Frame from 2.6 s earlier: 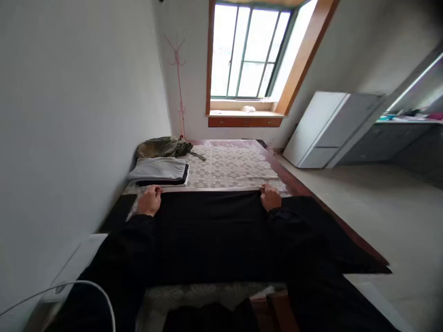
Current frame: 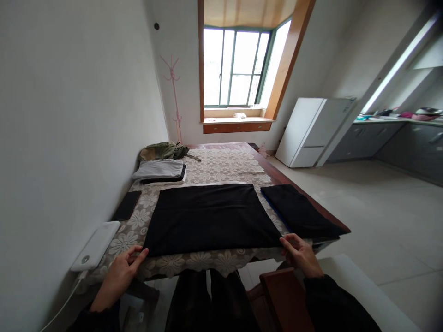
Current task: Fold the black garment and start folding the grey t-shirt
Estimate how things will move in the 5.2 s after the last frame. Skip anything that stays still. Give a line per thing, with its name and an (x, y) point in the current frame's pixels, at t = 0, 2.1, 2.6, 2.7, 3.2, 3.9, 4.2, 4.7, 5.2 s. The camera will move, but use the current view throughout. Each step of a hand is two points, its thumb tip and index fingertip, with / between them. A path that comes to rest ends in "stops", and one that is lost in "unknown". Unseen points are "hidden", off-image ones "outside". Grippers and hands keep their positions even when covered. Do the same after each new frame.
left hand: (148, 249)/(145, 255) (148, 289)/(149, 296) (146, 289)/(147, 297) (146, 288)/(148, 294) (154, 281)/(161, 286) (189, 215)/(187, 203) (165, 222)/(162, 210) (186, 251)/(185, 229) (207, 205)/(206, 195)

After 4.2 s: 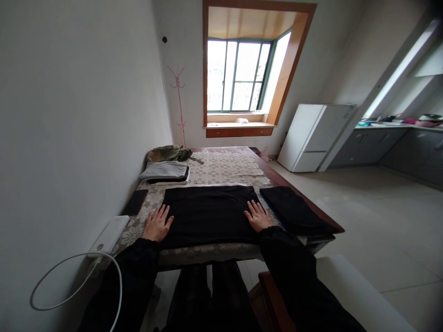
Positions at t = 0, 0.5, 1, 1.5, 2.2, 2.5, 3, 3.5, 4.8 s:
left hand: (170, 218)/(167, 208) (189, 245)/(188, 225) (208, 204)/(208, 195) (189, 198)/(189, 191) (178, 196)/(178, 189) (207, 201)/(208, 193) (176, 199)/(176, 192) (196, 204)/(195, 195) (208, 232)/(210, 218)
right hand: (247, 213)/(249, 203) (241, 246)/(239, 227) (211, 201)/(212, 193) (232, 197)/(231, 188) (239, 193)/(240, 185) (208, 201)/(207, 193) (241, 196)/(243, 188) (224, 203)/(226, 194) (208, 230)/(208, 216)

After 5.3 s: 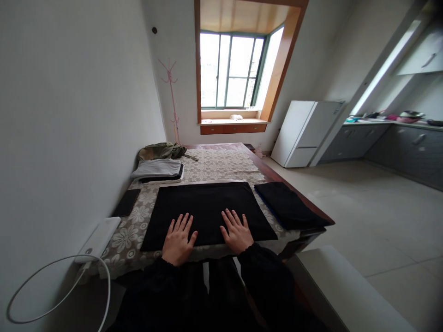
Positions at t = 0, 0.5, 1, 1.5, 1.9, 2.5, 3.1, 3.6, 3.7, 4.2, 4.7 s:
left hand: (195, 233)/(194, 217) (173, 238)/(170, 222) (156, 252)/(158, 231) (147, 253)/(152, 244) (147, 252)/(149, 250) (145, 250)/(149, 241) (144, 239)/(146, 235) (148, 247)/(150, 241) (146, 247)/(149, 240) (146, 242)/(147, 240) (140, 239)/(142, 239)
right hand: (223, 227)/(222, 213) (249, 229)/(251, 215) (263, 240)/(262, 222) (274, 238)/(267, 232) (274, 238)/(268, 233) (272, 229)/(270, 227) (273, 226)/(271, 226) (274, 232)/(270, 230) (274, 231)/(270, 230) (272, 237)/(268, 233) (277, 232)/(273, 231)

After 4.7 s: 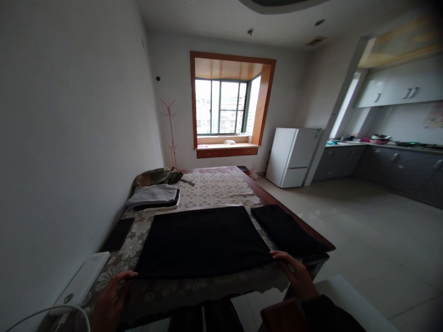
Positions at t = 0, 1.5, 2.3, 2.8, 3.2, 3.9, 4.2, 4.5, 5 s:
left hand: (129, 278)/(132, 277) (152, 230)/(151, 231) (203, 242)/(204, 229) (203, 243)/(204, 229) (204, 241)/(204, 228) (204, 241)/(202, 227) stops
right hand: (277, 262)/(273, 260) (249, 219)/(248, 218) (206, 241)/(205, 229) (207, 240)/(207, 227) stops

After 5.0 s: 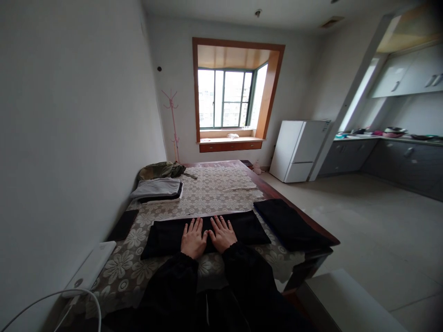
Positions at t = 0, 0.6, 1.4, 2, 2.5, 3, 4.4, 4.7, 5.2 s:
black garment: (206, 233) (206, 233) (207, 233) (207, 234) (203, 234) (204, 234) (220, 217) (224, 224) (232, 227)
left hand: (205, 232)/(203, 220) (182, 231)/(181, 221) (172, 232)/(169, 222) (170, 231)/(165, 222) (158, 236)/(149, 228) unknown
right hand: (210, 231)/(211, 219) (235, 226)/(236, 215) (244, 226)/(245, 215) (244, 225)/(245, 215) (244, 226)/(244, 216) (244, 226)/(244, 216) (235, 200)/(222, 208) (236, 218)/(235, 213) (250, 222)/(246, 214)

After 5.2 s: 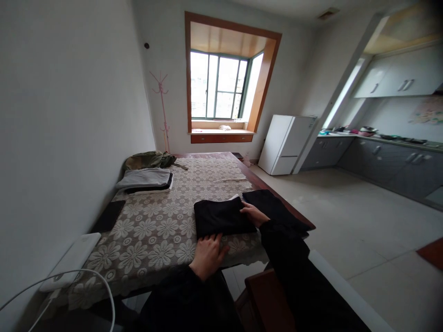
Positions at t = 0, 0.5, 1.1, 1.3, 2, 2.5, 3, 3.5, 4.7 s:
left hand: (228, 247)/(223, 234) (229, 252)/(226, 236) (225, 219)/(225, 213) (224, 218)/(222, 208) (224, 220)/(222, 209) stops
right hand: (240, 211)/(236, 204) (239, 213)/(239, 204) (245, 212)/(244, 196) (234, 212)/(231, 201) (231, 214)/(231, 204) (242, 203)/(245, 198) (244, 208)/(244, 211) (239, 213)/(241, 200) (238, 214)/(237, 206)

